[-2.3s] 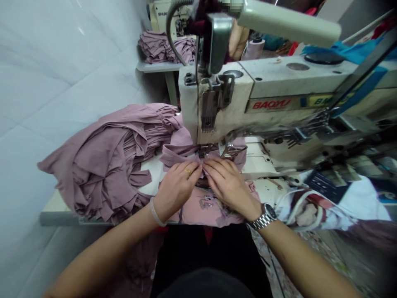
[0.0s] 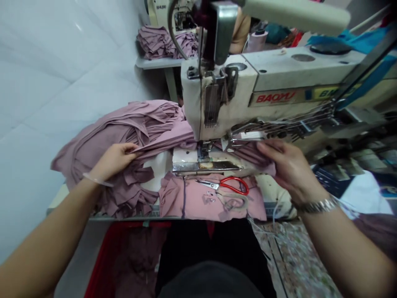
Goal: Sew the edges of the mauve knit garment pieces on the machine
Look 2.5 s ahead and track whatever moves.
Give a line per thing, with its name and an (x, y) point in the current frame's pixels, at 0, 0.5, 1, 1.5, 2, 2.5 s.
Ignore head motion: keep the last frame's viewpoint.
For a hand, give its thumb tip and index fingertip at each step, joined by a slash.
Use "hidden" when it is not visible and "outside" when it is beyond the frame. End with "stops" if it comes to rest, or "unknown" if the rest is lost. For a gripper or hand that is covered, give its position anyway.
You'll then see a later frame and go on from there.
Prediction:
mauve knit fabric strip: (163, 142) (151, 145) (183, 153) stops
mauve knit fabric strip: (254, 155) (260, 165) (231, 155) stops
left hand: (140, 154)/(142, 152) (128, 138)/(129, 143) (194, 176)/(200, 169) (196, 174)/(204, 161) stops
right hand: (255, 145)/(252, 144) (283, 162)/(263, 148) (225, 175)/(220, 170) (218, 173)/(212, 164) (214, 178)/(208, 167) (212, 176)/(207, 163)

